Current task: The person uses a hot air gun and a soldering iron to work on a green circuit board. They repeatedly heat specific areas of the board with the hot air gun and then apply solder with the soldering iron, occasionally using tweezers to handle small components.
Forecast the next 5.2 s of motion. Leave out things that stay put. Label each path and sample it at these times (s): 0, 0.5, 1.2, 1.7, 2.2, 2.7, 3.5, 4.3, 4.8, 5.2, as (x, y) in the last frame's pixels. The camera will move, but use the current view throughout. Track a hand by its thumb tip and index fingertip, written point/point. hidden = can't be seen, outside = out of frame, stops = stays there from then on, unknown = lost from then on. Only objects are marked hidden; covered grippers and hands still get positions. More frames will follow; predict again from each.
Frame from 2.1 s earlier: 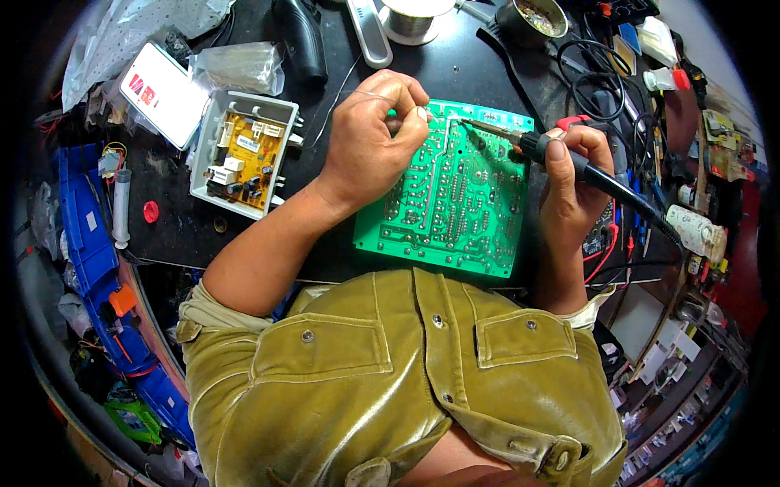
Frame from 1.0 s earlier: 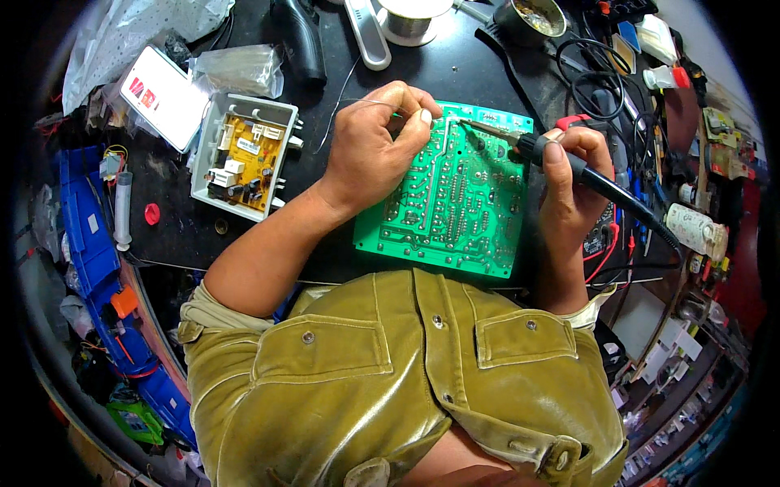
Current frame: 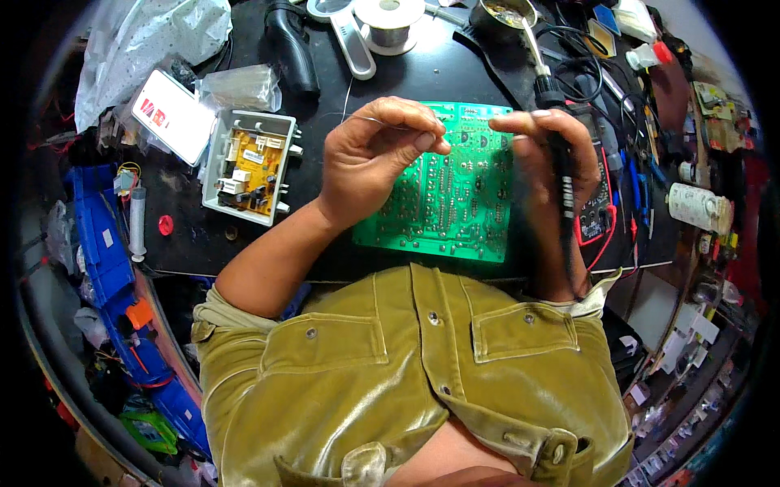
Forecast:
black soldering iron: (553, 119) (560, 125) (545, 119) (575, 106) (539, 125) (538, 126) (533, 130) stops
thin solder wire: (384, 123) (421, 182) (460, 156) (316, 125) (325, 124) stops
left hand: (431, 145)/(433, 129) (451, 198)/(425, 177) (432, 161)/(427, 161) (407, 123)/(399, 123) (418, 129)/(406, 127) stops
right hand: (515, 139)/(535, 110) (500, 147)/(538, 133) (499, 152)/(527, 142) (569, 119)/(582, 77) (525, 127)/(541, 108) (529, 131)/(542, 108) (528, 138)/(535, 111) stops

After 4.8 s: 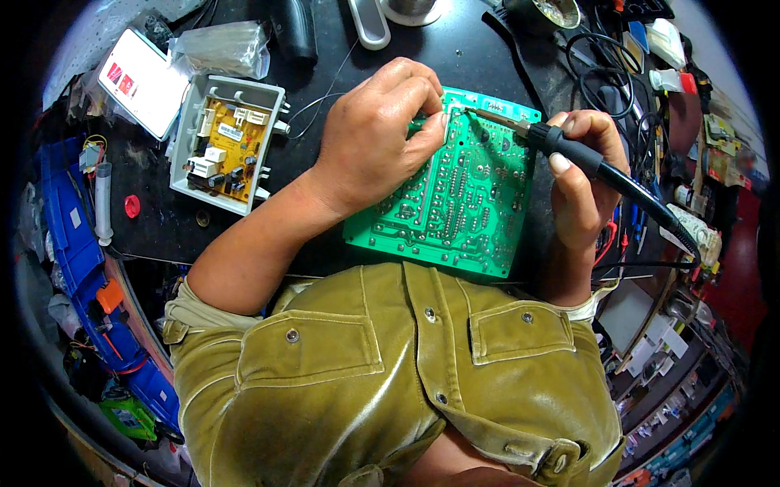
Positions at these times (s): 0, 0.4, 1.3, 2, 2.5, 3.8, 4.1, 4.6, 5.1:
black soldering iron: (563, 146) (563, 147) (704, 134) (655, 26) (648, 20) (641, 138) (706, 170) (676, 105) (676, 99)
left hand: (433, 114)/(423, 114) (434, 112)/(423, 111) (427, 95)/(417, 95) (422, 102)/(414, 98) stops
right hand: (559, 160)/(565, 129) (558, 156)/(564, 128) (701, 100)/(713, 97) (639, 13)/(665, 20) (634, 6)/(659, 15) (668, 155)/(629, 80) (729, 205)/(708, 140) (670, 84)/(663, 80) (668, 74)/(665, 72)

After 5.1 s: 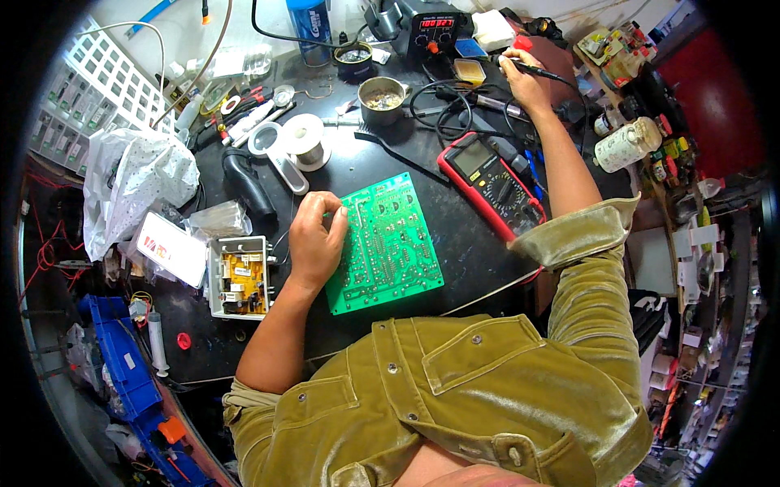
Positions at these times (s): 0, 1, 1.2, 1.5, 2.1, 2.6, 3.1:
black soldering iron: (522, 67) (526, 60) (513, 59) (500, 66) (530, 48) (454, 141) (422, 168)
right hand: (500, 58)/(501, 57) (508, 51)/(508, 55) (496, 53)/(500, 50) (486, 63)/(484, 52) (533, 40)/(524, 37) (439, 136)/(447, 128) (414, 180)/(406, 163)

